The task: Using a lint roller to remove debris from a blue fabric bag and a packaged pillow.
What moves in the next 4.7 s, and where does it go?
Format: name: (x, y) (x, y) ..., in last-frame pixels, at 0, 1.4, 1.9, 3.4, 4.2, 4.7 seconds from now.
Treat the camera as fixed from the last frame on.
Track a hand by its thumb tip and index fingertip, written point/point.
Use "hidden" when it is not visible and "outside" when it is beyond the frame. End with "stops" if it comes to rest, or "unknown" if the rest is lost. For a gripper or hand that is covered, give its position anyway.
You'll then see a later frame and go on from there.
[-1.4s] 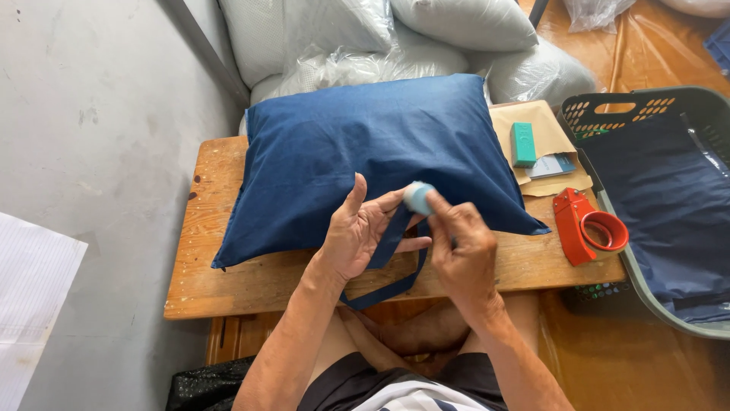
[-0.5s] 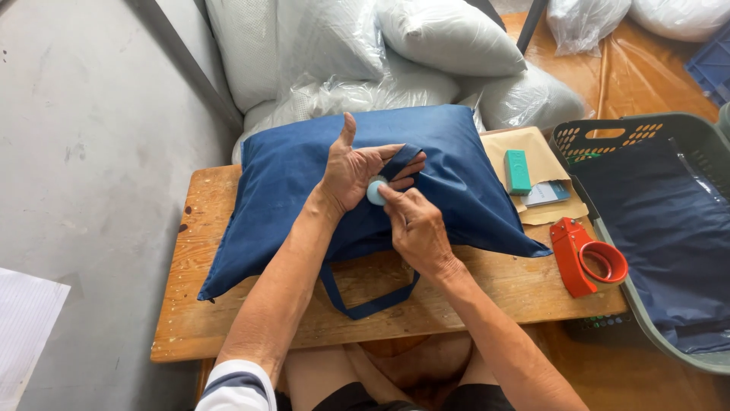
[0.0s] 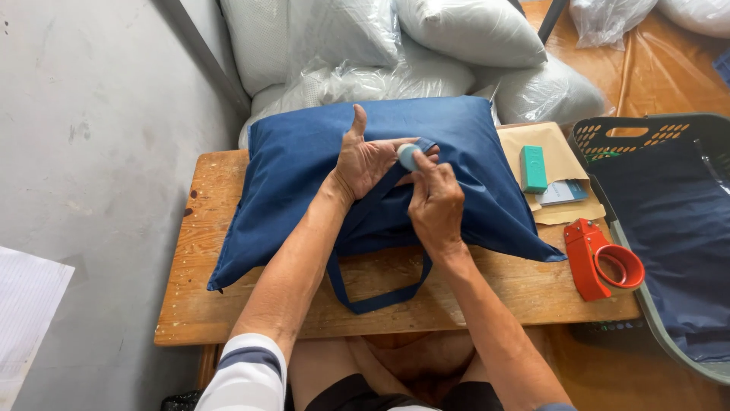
small light blue lint brush: (411, 160) (371, 181) (368, 175) (329, 304) (402, 251) (562, 270)
left hand: (348, 105)/(425, 138) (407, 148)/(416, 141) (387, 148)/(398, 148) (381, 152)/(393, 148) (381, 151)/(392, 145) (383, 182)/(392, 173)
right hand: (417, 172)/(414, 151) (381, 191)/(370, 174) (377, 184)/(369, 166) (333, 305)/(324, 304) (409, 261)/(405, 244) (541, 256)/(586, 249)

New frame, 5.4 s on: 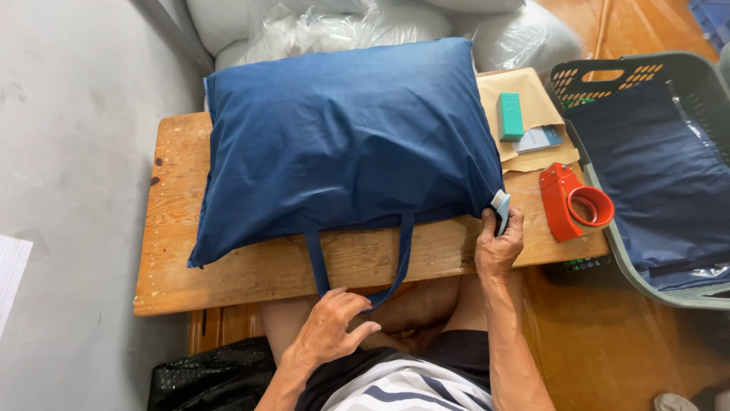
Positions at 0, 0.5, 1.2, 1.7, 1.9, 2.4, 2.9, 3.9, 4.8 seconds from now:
pillow in a navy and clear carry bag: (348, 143) (348, 143) (345, 144) (346, 143) (348, 143) (349, 145) (351, 144) (290, 170) (329, 149)
small light blue lint brush: (501, 210) (506, 208) (503, 209) (503, 211) (504, 210) (506, 210) (507, 208) (498, 224) (472, 181)
left hand: (378, 327)/(370, 307) (276, 242)/(221, 196) (269, 238)/(215, 210) (269, 237)/(215, 212) (270, 238)/(215, 211) (261, 236)/(213, 211) (236, 249)/(219, 218) (132, 260)/(118, 244) (235, 179)/(198, 162)
right hand: (489, 211)/(501, 206) (493, 210)/(500, 215) (491, 213)/(498, 219) (491, 213)/(499, 220) (489, 212)/(495, 220) (492, 214)/(499, 221) (493, 211)/(499, 218) (477, 221)/(478, 230) (446, 186)/(458, 172)

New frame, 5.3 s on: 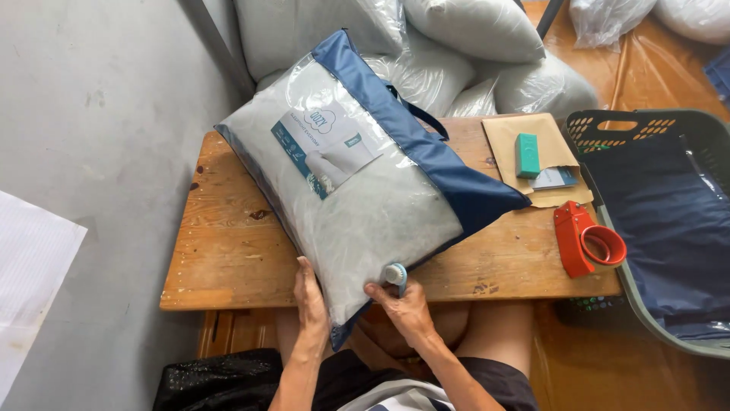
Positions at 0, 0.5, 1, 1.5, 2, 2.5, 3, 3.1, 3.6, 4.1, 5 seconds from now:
pillow in a navy and clear carry bag: (365, 177) (365, 170) (360, 170) (366, 168) (394, 138) (394, 139) (393, 140) (394, 143) (393, 143) (395, 147) (397, 150)
small light blue lint brush: (396, 277) (419, 267) (386, 276) (482, 181) (477, 197) (456, 259) (405, 261) (392, 265) (358, 268) (383, 257) (419, 248)
left hand: (303, 249)/(309, 254) (356, 253)/(347, 254) (335, 271)/(318, 269) (342, 229)/(315, 205) (348, 178)/(329, 160) (314, 259)/(321, 272) (326, 276)/(325, 282) (328, 273)/(331, 281) (328, 272)/(333, 279) (323, 274)/(330, 279) (341, 270)/(349, 275)
right hand: (368, 289)/(378, 291) (395, 273)/(411, 278) (376, 292)/(393, 255) (477, 180)/(481, 164) (462, 201)/(500, 177) (439, 262)/(474, 233) (414, 278)/(412, 256) (405, 279)/(401, 260) (367, 279)/(361, 261) (391, 269)/(387, 252) (429, 258)/(432, 236)

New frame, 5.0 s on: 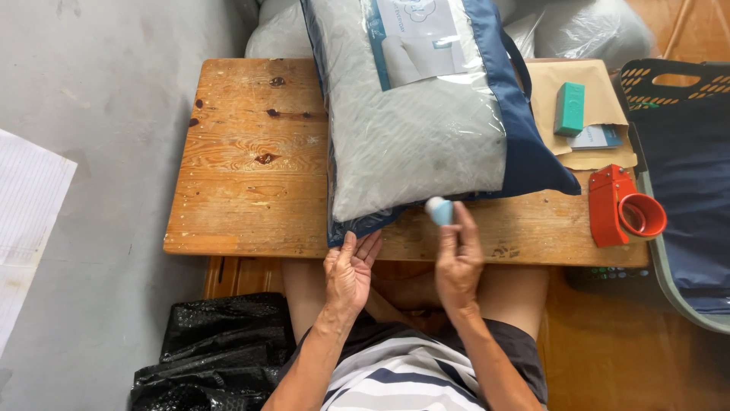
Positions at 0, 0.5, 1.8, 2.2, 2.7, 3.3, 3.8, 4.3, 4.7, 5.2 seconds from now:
pillow in a navy and clear carry bag: (424, 97) (423, 99) (424, 105) (419, 102) stops
small light blue lint brush: (441, 212) (368, 235) (428, 213) (421, 217) (435, 214) (430, 220) (426, 221) (441, 226) (459, 224) (474, 227)
left hand: (352, 230)/(361, 236) (350, 232)/(363, 235) (372, 226)/(386, 231) (368, 222)/(385, 230) (377, 218)/(396, 225) (381, 212)/(403, 226) (394, 210)/(414, 221) (412, 215)/(430, 222) (414, 211)/(434, 227) (431, 207)/(454, 227)
right hand: (451, 225)/(457, 200) (374, 247)/(370, 230) (430, 226)/(430, 206) (425, 229)/(423, 210) (438, 228)/(438, 209) (434, 232)/(434, 213) (425, 232)/(427, 213) (440, 238)/(443, 219) (459, 235)/(462, 216) (473, 239)/(479, 221)

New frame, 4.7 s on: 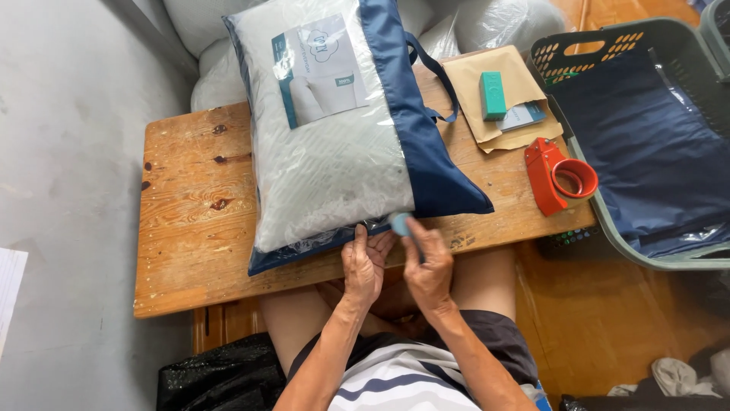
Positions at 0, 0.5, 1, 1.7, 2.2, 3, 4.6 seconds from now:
pillow in a navy and clear carry bag: (334, 129) (336, 128) (340, 128) (349, 127) (348, 131) (348, 131) (360, 112)
small light blue lint brush: (403, 226) (416, 226) (407, 232) (468, 221) (475, 224) (493, 225) hidden
left hand: (361, 223)/(384, 234) (374, 216)/(401, 230) (386, 222)/(404, 229) (415, 213)/(441, 217) (445, 211)/(464, 217) (446, 217)/(465, 223) (217, 209)/(215, 218)
right hand: (405, 237)/(403, 218) (418, 237)/(419, 219) (408, 243)/(408, 226) (467, 231)/(472, 213) (476, 239)/(480, 220) (495, 237)/(497, 220) (410, 398)/outside

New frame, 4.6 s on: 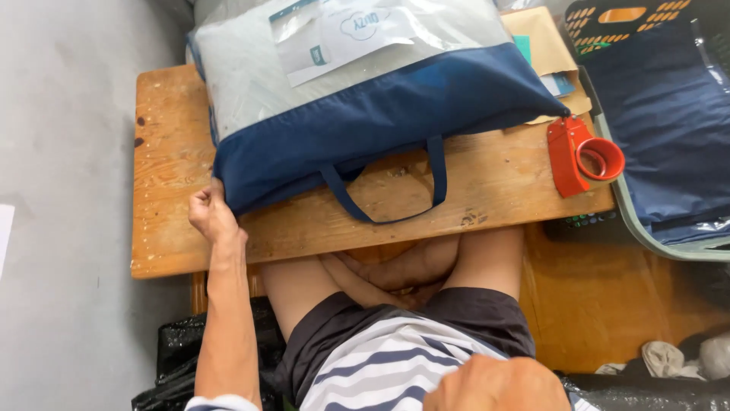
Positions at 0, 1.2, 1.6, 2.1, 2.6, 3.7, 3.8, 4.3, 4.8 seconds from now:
pillow in a navy and clear carry bag: (365, 80) (352, 84) (356, 88) (359, 92) (358, 98) (360, 95) (359, 92) stops
small light blue lint brush: hidden (323, 197) (325, 196) (335, 204) (346, 241) (377, 231) (360, 215) (376, 234) (375, 232)
left hand: (210, 179)/(208, 189) (335, 213)/(334, 205) (345, 215)/(342, 205) (333, 224)/(333, 218) (320, 207)/(339, 192) (346, 204)/(344, 191) (347, 205)/(347, 197) (362, 223)/(365, 214) (355, 228)/(350, 225)
right hand: (424, 407)/outside (337, 207)/(320, 195) (336, 205)/(322, 192) (345, 213)/(333, 204) (356, 241)/(349, 241) (389, 233)/(379, 228) (373, 220)/(362, 210) (393, 245)/(376, 231) (387, 245)/(373, 231)

